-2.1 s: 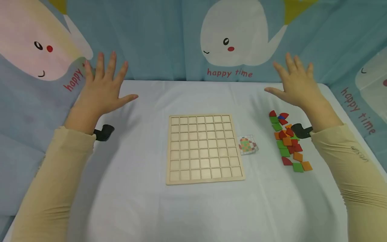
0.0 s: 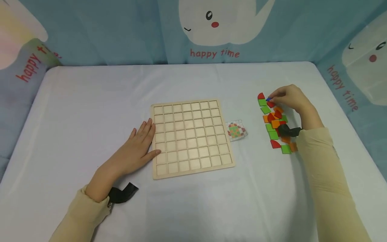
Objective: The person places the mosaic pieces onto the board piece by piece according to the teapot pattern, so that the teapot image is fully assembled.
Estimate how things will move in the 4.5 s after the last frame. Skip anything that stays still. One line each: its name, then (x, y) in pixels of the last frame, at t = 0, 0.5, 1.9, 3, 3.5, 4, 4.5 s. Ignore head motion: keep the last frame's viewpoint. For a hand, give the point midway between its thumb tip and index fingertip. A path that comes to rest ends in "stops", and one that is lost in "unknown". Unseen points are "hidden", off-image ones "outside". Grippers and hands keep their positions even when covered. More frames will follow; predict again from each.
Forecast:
blue semicircle tile: (268, 99) (269, 100) (217, 83) (184, 108) stops
right hand: (267, 98) (268, 99) (217, 84) (182, 106) (182, 107) (181, 106) (186, 100)

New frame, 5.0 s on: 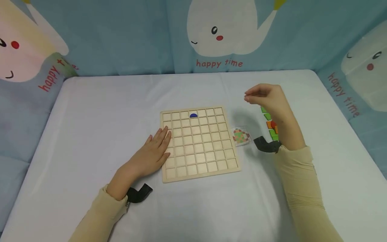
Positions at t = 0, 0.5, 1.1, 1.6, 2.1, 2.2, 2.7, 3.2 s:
red quarter-circle tile: hidden (280, 120) (280, 120) (280, 119) (280, 119) (281, 119) (277, 113) (249, 107)
right hand: (242, 96) (280, 112) (283, 115) (280, 117) (279, 119) (280, 119) (275, 114) (247, 108)

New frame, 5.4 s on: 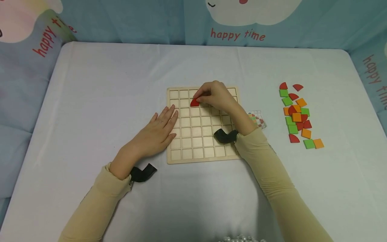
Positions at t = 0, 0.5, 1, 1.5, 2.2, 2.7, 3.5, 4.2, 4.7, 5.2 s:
orange square tile: (296, 117) (296, 117) (296, 117) (296, 117) (296, 117) (296, 117) (297, 117) (300, 108) (276, 87) (239, 83)
right hand: (192, 98) (195, 93) (200, 91) (216, 87) (278, 100) (301, 109) (294, 116) (296, 107) (273, 87) (234, 83)

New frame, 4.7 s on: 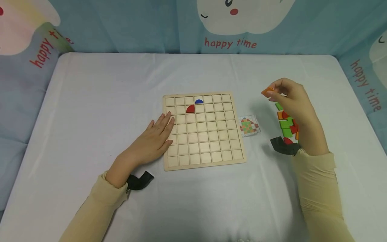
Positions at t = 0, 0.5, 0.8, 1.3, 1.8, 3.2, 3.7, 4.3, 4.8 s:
orange square tile: (268, 91) (232, 88) (210, 99) (203, 102) (202, 107) stops
right hand: (266, 91) (228, 88) (205, 99) (199, 101) (199, 104) (198, 105) (203, 102) (243, 101) (280, 106)

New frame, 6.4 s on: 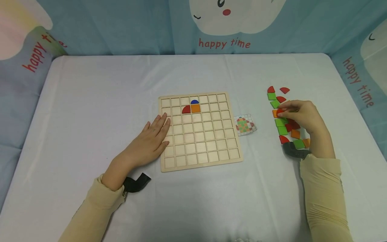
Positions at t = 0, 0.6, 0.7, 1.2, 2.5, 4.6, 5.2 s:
red quarter-circle tile: (281, 112) (282, 112) (283, 111) (284, 109) (274, 105) (207, 106) (204, 108)
right hand: (277, 110) (278, 111) (278, 112) (279, 109) (273, 104) (204, 105) (202, 106)

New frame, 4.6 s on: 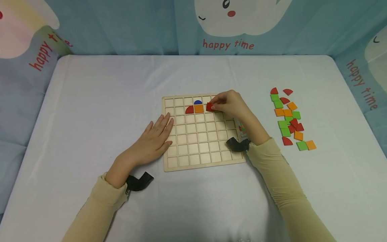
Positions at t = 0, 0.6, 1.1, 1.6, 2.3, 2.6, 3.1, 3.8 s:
right hand: (207, 105) (206, 107) (230, 99) (261, 100) (301, 105) (298, 109) (295, 112) (295, 115)

